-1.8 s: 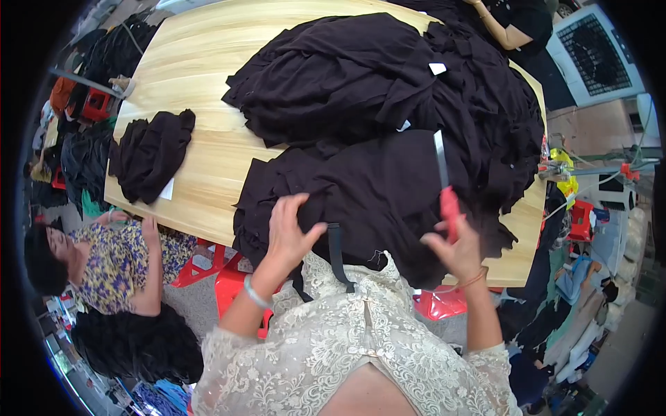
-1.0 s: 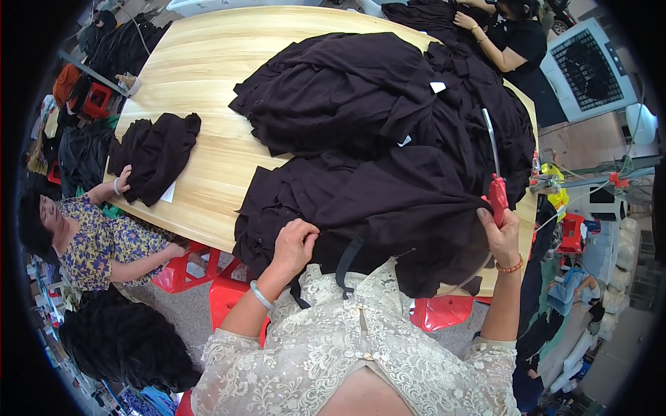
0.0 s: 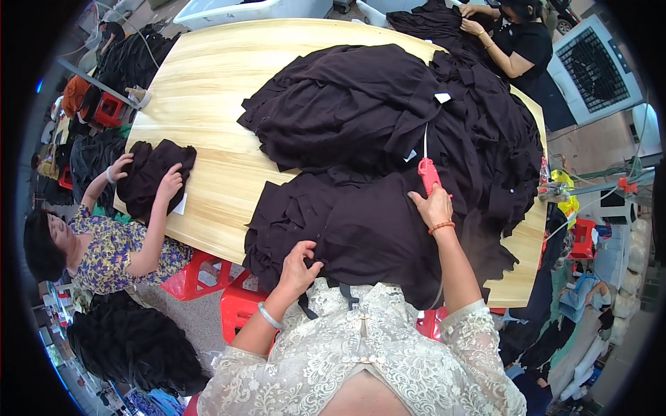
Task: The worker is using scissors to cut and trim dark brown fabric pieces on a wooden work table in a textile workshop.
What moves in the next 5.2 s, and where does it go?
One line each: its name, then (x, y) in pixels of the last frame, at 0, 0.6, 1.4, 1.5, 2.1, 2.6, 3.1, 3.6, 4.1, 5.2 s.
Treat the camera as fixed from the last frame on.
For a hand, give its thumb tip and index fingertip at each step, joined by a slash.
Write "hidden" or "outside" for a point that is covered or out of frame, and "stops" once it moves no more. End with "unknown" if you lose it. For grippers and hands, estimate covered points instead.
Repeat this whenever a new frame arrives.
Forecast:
red-handled tool with long metal nozzle: (426, 165) (493, 268) (422, 259) (406, 267) (391, 259) (425, 267) (409, 281) (403, 277) (397, 268) (380, 269)
dark brown garment: (369, 227) (386, 242) (381, 236) stops
left hand: (318, 264)/(311, 244) (345, 284)/(346, 271) (325, 210)/(331, 210) (330, 213)/(335, 212) (327, 206)/(335, 208) (360, 232)/(353, 239) (350, 229)/(346, 235) (352, 239)/(353, 240) (334, 222)/(335, 224) (329, 221)/(334, 221)
right hand: (414, 192)/(432, 193) (484, 283)/(489, 291) (428, 272)/(431, 258) (416, 280)/(418, 268) (399, 277)/(406, 269) (427, 283)/(430, 270) (418, 302)/(424, 292) (414, 296)/(419, 284) (408, 287)/(413, 277) (396, 283)/(400, 272)

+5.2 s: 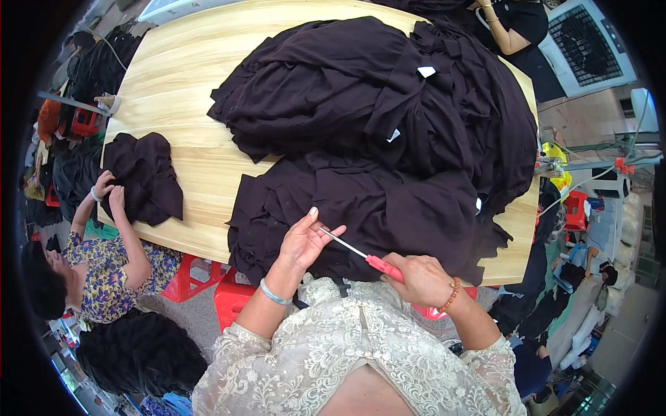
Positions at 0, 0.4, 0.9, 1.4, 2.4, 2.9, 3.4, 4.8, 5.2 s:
red-handled tool with long metal nozzle: (370, 260) (406, 208) (417, 218) (411, 252) (364, 218) (396, 221) (410, 270) hidden (443, 154)
dark brown garment: (373, 218) (369, 206) (373, 217) (375, 221) (377, 218) (372, 225) (376, 223) (347, 37) (348, 63)
left hand: (314, 211)/(319, 211) (299, 166)/(312, 167) (350, 236)/(349, 234) (348, 235)/(346, 229) (354, 253)/(356, 249) (347, 241)/(346, 235) (338, 237)/(336, 231) (119, 104)/(111, 96) (257, 193)/(253, 181)
right hand: (388, 274)/(391, 261) (406, 230)/(408, 207) (417, 238)/(419, 217) (421, 268)/(415, 248) (370, 239)/(373, 231) (396, 243)/(399, 222) (419, 289)/(423, 273) (490, 99)/(493, 85) (440, 169)/(454, 175)

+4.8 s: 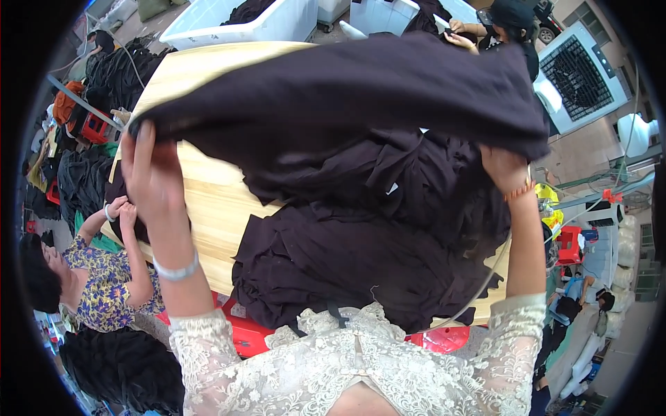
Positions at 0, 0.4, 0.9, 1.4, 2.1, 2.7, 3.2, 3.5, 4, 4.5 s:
red-handled tool with long metal nozzle: hidden (436, 201) (400, 266) (452, 260) (386, 291) (382, 286) (395, 283) (386, 311) (385, 286) (427, 238)
dark brown garment: (354, 94) (354, 115) stops
dark brown garment: (359, 260) (359, 260) (359, 260) (360, 261) (360, 254) stops
left hand: (147, 135)/(139, 124) (264, 232)/(260, 221) (311, 264)/(305, 269) (344, 285)/(341, 283) (336, 251)/(337, 254) (335, 251)/(338, 255) (330, 262)/(332, 258) (337, 265)/(334, 266) (331, 264)/(333, 269) (311, 261)/(320, 244)
right hand: (481, 148)/(484, 135) (434, 215)/(446, 220) (406, 289)/(413, 280) (457, 280)/(465, 277) (394, 311)/(404, 306) (390, 307)/(401, 300) (402, 296)/(407, 289) (399, 322)/(408, 316) (392, 303)/(396, 291) (423, 256)/(427, 245)

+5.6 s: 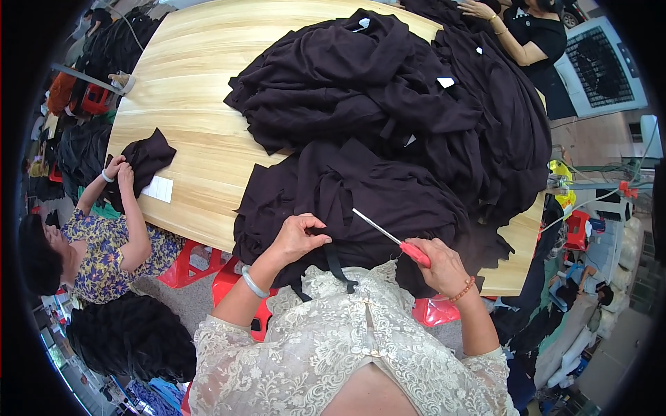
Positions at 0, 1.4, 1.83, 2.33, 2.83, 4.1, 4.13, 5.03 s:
red-handled tool with long metal nozzle: (405, 246) (394, 267) (371, 226) (392, 219) (406, 264) (406, 263) (405, 263) (452, 187)
dark brown garment: (369, 203) (373, 202) (377, 205) (378, 203) (377, 205) (379, 204) (379, 204) (371, 142)
left hand: (328, 240)/(323, 233) (329, 239)/(330, 232) (358, 244)/(359, 239) (355, 238)/(353, 236) (341, 226)/(340, 226) (341, 231)/(344, 226) (341, 231)/(344, 226) (200, 139)/(200, 135)
right hand: (422, 262)/(412, 242) (410, 285)/(412, 271) (377, 248)/(376, 236) (395, 239)/(397, 229) (416, 279)/(426, 272) (415, 276)/(421, 267) (414, 277)/(421, 269) (475, 191)/(472, 173)

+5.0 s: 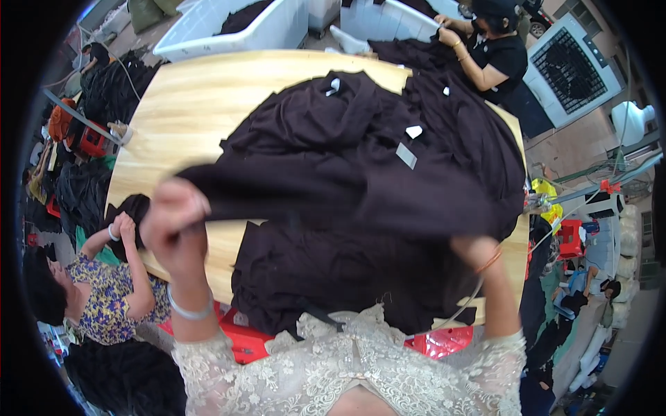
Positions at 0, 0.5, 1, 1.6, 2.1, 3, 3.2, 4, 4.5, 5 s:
red-handled tool with long metal nozzle: (430, 228) (447, 189) (400, 269) (484, 250) (478, 249) (379, 311) (372, 309) (384, 295) (375, 285) (415, 260)
dark brown garment: (349, 198) (348, 124) stops
dark brown garment: (349, 272) (349, 272) (344, 262) (358, 257) stops
left hand: (200, 210)/(199, 206) (278, 191)/(266, 160) (282, 243)/(281, 242) (304, 275)/(297, 257) (326, 290)/(326, 277) (323, 270)/(318, 272) (316, 267)/(316, 268) (325, 274)/(323, 266) (314, 271)/(312, 272) (310, 284)/(306, 278)
right hand: (454, 228)/(449, 212) (444, 213)/(452, 219) (404, 291)/(410, 284) (463, 279)/(468, 261) (469, 270)/(481, 275) (393, 329)/(397, 317) (387, 327)/(390, 313) (393, 311)/(397, 301) (384, 304)/(386, 293) (417, 278)/(420, 259)

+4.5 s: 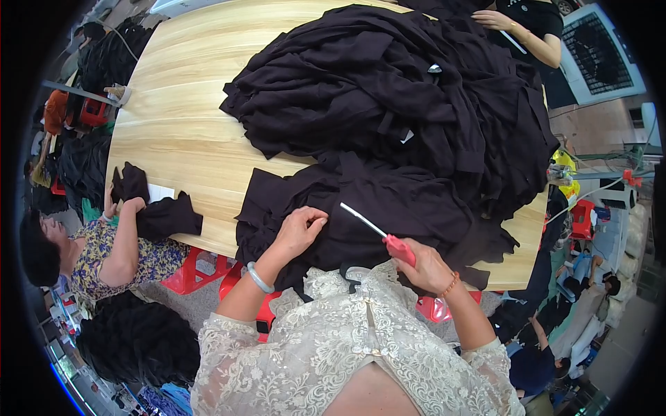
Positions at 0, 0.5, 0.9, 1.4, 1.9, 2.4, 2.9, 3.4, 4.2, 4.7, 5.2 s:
red-handled tool with long metal nozzle: (390, 240) (433, 216) (407, 243) (386, 266) (388, 261) (386, 242) (390, 216) (394, 222) (391, 235) (389, 240) (394, 246)
dark brown garment: (377, 210) (376, 211) (376, 211) (376, 209) (379, 210) (357, 212) (348, 212) (348, 212) (355, 218) (363, 218) (365, 212)
left hand: (325, 223)/(322, 224) (320, 237)/(316, 230) (328, 238)/(321, 229) (328, 241)/(322, 235) (329, 238)/(325, 232) (357, 244)/(354, 236) (303, 121)/(281, 89) (288, 126)/(284, 99) (304, 246)/(302, 235) (305, 239)/(311, 230) (320, 232)/(322, 229)
right hand: (398, 261)/(401, 249) (434, 235)/(438, 214) (416, 258)/(415, 242) (405, 282)/(409, 269) (405, 281)/(408, 267) (391, 263)/(384, 227) (388, 237)/(388, 214) (388, 241)/(387, 220) (393, 255)/(390, 227) (395, 258)/(390, 231) (403, 261)/(396, 239)

